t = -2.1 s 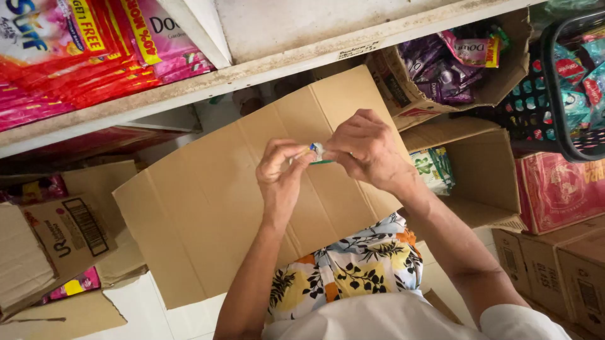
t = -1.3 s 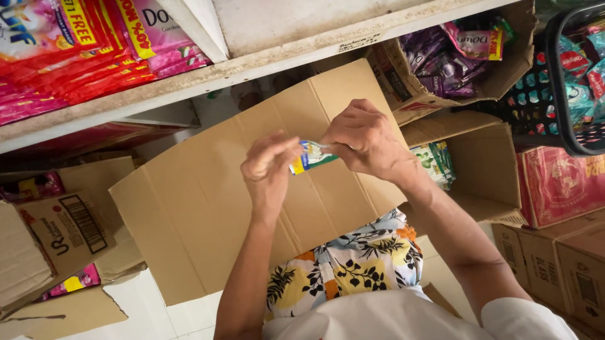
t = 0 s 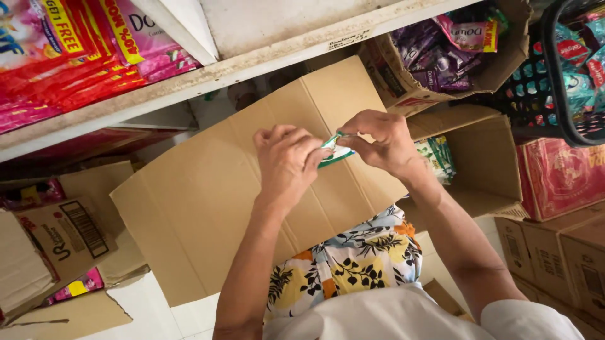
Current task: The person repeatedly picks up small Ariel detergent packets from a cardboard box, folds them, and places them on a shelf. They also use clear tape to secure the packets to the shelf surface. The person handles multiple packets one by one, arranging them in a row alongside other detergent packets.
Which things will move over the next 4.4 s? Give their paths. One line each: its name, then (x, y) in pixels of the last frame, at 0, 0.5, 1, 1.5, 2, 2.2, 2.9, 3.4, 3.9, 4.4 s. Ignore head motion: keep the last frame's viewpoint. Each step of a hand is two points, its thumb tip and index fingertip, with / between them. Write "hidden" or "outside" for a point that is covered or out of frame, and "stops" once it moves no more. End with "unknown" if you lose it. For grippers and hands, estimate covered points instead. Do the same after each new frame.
white and green Ariel detergent packet: (335, 151) (330, 154) (323, 147) (314, 149) (316, 164) (317, 162) (317, 161) (313, 162) (308, 162) (307, 159)
left hand: (328, 150)/(323, 148) (322, 147)/(317, 143) (306, 134)/(301, 136) (283, 153)/(275, 144) (305, 161)/(295, 151) (303, 158)/(298, 153) (301, 158)/(295, 147) (297, 149)/(296, 154) (297, 153)/(286, 160) (297, 154)/(290, 150)
right hand: (340, 141)/(343, 134) (342, 140)/(342, 132) (337, 159)/(329, 143) (337, 163)/(327, 143) (325, 160)/(326, 156) (327, 152)/(328, 148) (334, 142)/(338, 136) (313, 154)/(315, 145) (310, 159)/(310, 150) (310, 149)/(310, 141)

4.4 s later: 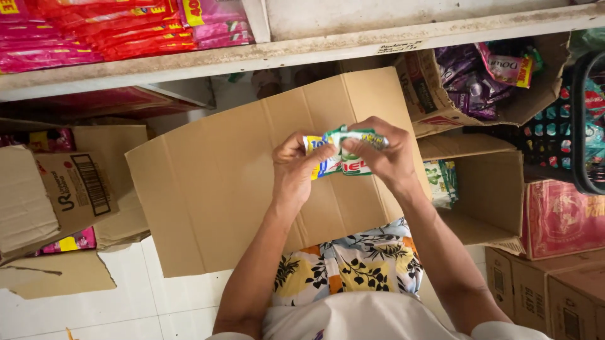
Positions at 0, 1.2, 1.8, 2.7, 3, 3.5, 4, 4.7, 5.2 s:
white and green Ariel detergent packet: (340, 154) (329, 145) (357, 158) (381, 101) outside outside outside outside outside
left hand: (331, 147)/(325, 142) (292, 138)/(302, 132) (317, 169)/(323, 151) (337, 126)/(338, 109) (373, 68)/(379, 34) (390, 31)/outside (390, 34)/outside stops
right hand: (346, 144)/(347, 136) (352, 152)/(349, 132) (374, 165)/(369, 149) (394, 125)/(389, 101) (504, 28)/outside outside outside outside outside

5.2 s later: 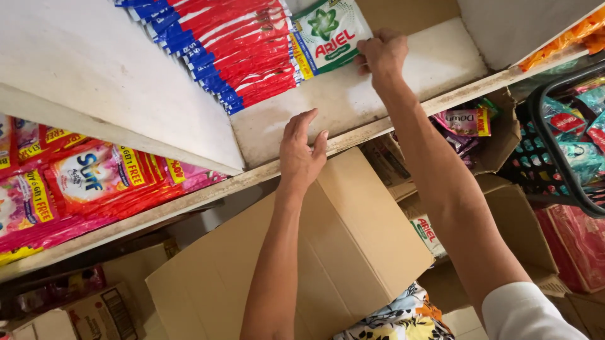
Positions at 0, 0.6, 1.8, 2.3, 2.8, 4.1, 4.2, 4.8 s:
left hand: (325, 132)/(315, 109) (325, 131)/(314, 107) (316, 144)/(301, 119) (385, 247)/(384, 215) (373, 228)/(374, 207) (417, 218)/(415, 199) (415, 217)/(415, 198) (411, 213)/(416, 197)
right hand: (362, 41)/(362, 41) (349, 59)/(352, 23) unknown

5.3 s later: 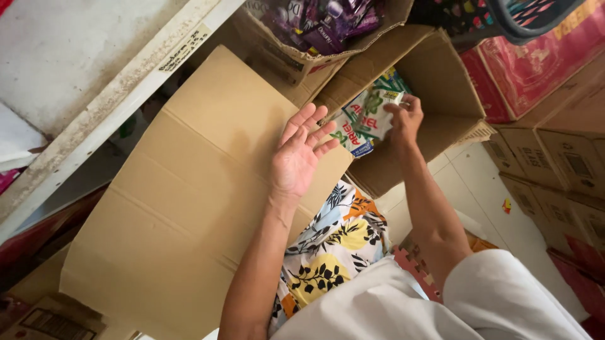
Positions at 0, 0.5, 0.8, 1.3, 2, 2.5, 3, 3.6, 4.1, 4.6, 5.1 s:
white and green Ariel detergent packet: (376, 111) (397, 162) (305, 200) (261, 235) (249, 214) (256, 204) (259, 207) (236, 209) (168, 210) (203, 228) (205, 229)
strip of clear tape: hidden hidden hidden hidden hidden (260, 223) (276, 238) (273, 264) (290, 254) (285, 174) (288, 154)
left hand: (300, 130)/(312, 106) (332, 157)/(325, 102) (281, 202)/(283, 175) (242, 220)/(245, 207) (218, 190)/(222, 188) (210, 192)/(215, 190) (211, 190)/(215, 189) (176, 194)/(182, 196) (109, 216)/(116, 214) (150, 224)/(153, 223) (153, 224)/(156, 225)
right hand: (390, 107)/(398, 101) (442, 156)/(441, 123) (357, 183)/(344, 154) (256, 213)/(249, 208) (264, 223)/(253, 224) (277, 227)/(271, 226) (301, 238)/(290, 241) (309, 270)/(304, 274) (350, 256)/(338, 264) (292, 136)/(291, 135) (290, 117)/(285, 111)

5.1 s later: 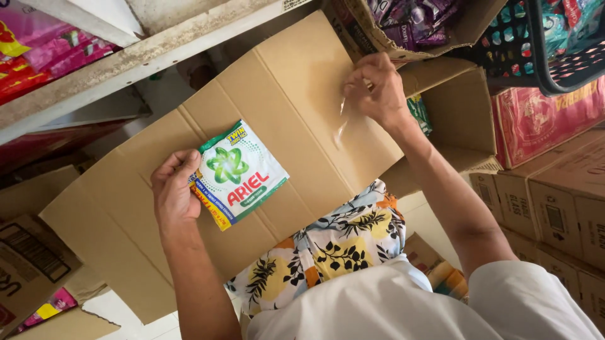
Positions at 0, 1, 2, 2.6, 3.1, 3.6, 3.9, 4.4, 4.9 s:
strip of clear tape: (341, 121) (339, 87) (337, 92) (336, 96) (337, 100) stops
right hand: (351, 88)/(349, 82) (355, 65)/(364, 47) (342, 83)/(346, 71) (333, 110)/(353, 66) (326, 129)/(354, 65) (328, 133)/(360, 66) (334, 146)/(362, 71) (330, 117)/(375, 49) (329, 144)/(363, 68)

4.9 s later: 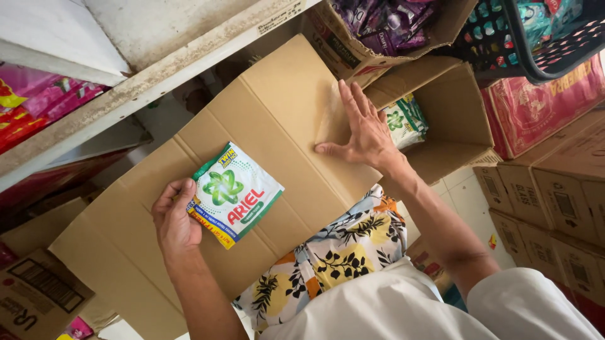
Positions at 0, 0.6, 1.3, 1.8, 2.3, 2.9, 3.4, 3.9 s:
left hand: (188, 183)/(189, 183) (187, 184)/(189, 184) (186, 182)/(189, 182) (188, 181)/(189, 183) (189, 183)/(190, 182) (217, 208)/(214, 202) (229, 222)/(223, 216) (222, 203)/(211, 187)
right hand: (318, 157)/(344, 81) (321, 178)/(321, 154) (321, 111)/(337, 65) (320, 174)/(327, 108) (331, 115)/(331, 96) (249, 186)/(227, 150) (259, 188)/(224, 155) (263, 171)/(260, 159)

